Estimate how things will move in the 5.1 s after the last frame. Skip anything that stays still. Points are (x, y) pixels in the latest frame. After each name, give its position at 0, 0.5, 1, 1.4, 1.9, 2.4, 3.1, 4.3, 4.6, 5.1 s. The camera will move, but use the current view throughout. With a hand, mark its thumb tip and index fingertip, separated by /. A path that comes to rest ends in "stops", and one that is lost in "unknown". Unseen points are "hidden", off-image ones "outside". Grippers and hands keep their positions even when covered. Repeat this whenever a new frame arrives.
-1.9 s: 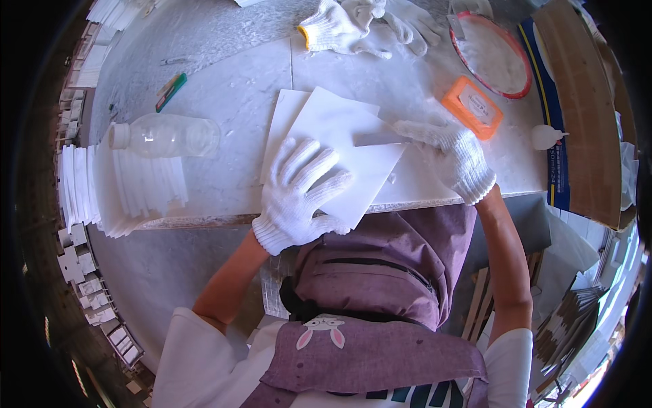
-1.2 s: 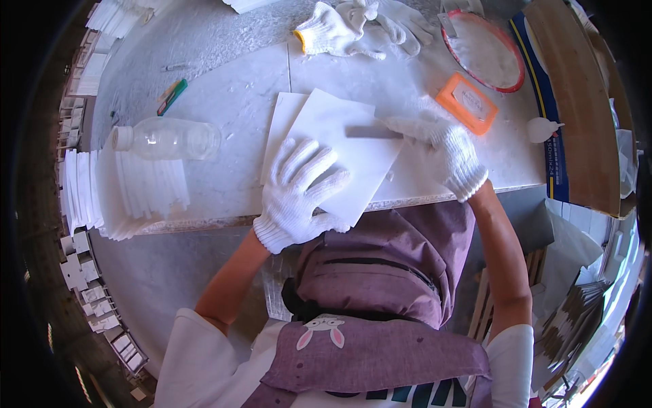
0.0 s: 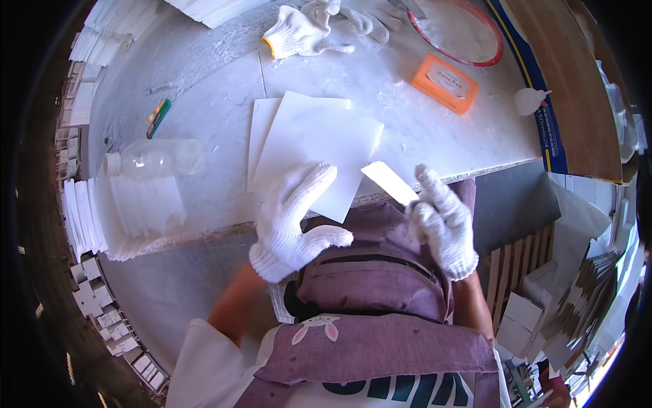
flat metal scraper blade: (390, 183) (379, 206) (451, 154) (412, 142) (386, 148) (384, 148) (374, 142) (378, 150) (373, 146) (381, 147)
left hand: (351, 229)/(331, 175) (373, 213)/(366, 202) (381, 178)/(383, 149) (364, 151)/(372, 130) (341, 142)/(329, 103) (342, 144)/(329, 105) (337, 142)/(324, 104) (342, 151)/(328, 108) (342, 148)/(327, 107) (343, 145)/(328, 106)
right hand: (418, 209)/(419, 169) (390, 228)/(382, 210) (451, 188)/(443, 173) (428, 166)/(421, 136) (410, 173)/(402, 142) (408, 174)/(399, 140) (400, 171)/(390, 140) (406, 180)/(395, 150) (394, 173)/(384, 144) (403, 173)/(395, 141)

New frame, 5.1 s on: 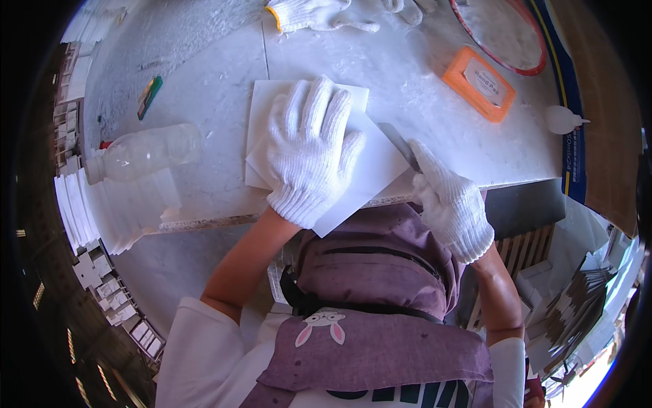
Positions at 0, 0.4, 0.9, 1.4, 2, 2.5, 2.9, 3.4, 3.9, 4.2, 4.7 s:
white square marble tile: (327, 157) (327, 156) (323, 155) (331, 148) (347, 165) (349, 172) (349, 174) (348, 176) (346, 172) (346, 168) (347, 176)
flat metal scraper blade: (399, 145) (397, 145) (444, 164) (383, 181) (469, 166) (422, 140) (408, 133) (404, 133) (399, 120) stops
left hand: (356, 137)/(342, 92) (356, 135)/(344, 92) (349, 121)/(319, 82) (357, 113)/(329, 79) (349, 128)/(339, 89) (359, 135)/(349, 102) (359, 135)/(348, 106) (356, 138)/(352, 106) (355, 133)/(352, 104) (353, 129)/(348, 101) (354, 136)/(352, 107)
right hand: (420, 178)/(416, 141) (416, 175)/(409, 138) (442, 197)/(433, 180) (382, 207)/(374, 200) (455, 201)/(450, 187) (420, 175)/(435, 138) (413, 170)/(422, 136) (408, 171)/(418, 136) (402, 154)/(406, 126) (404, 155)/(409, 125) (406, 157)/(406, 131)

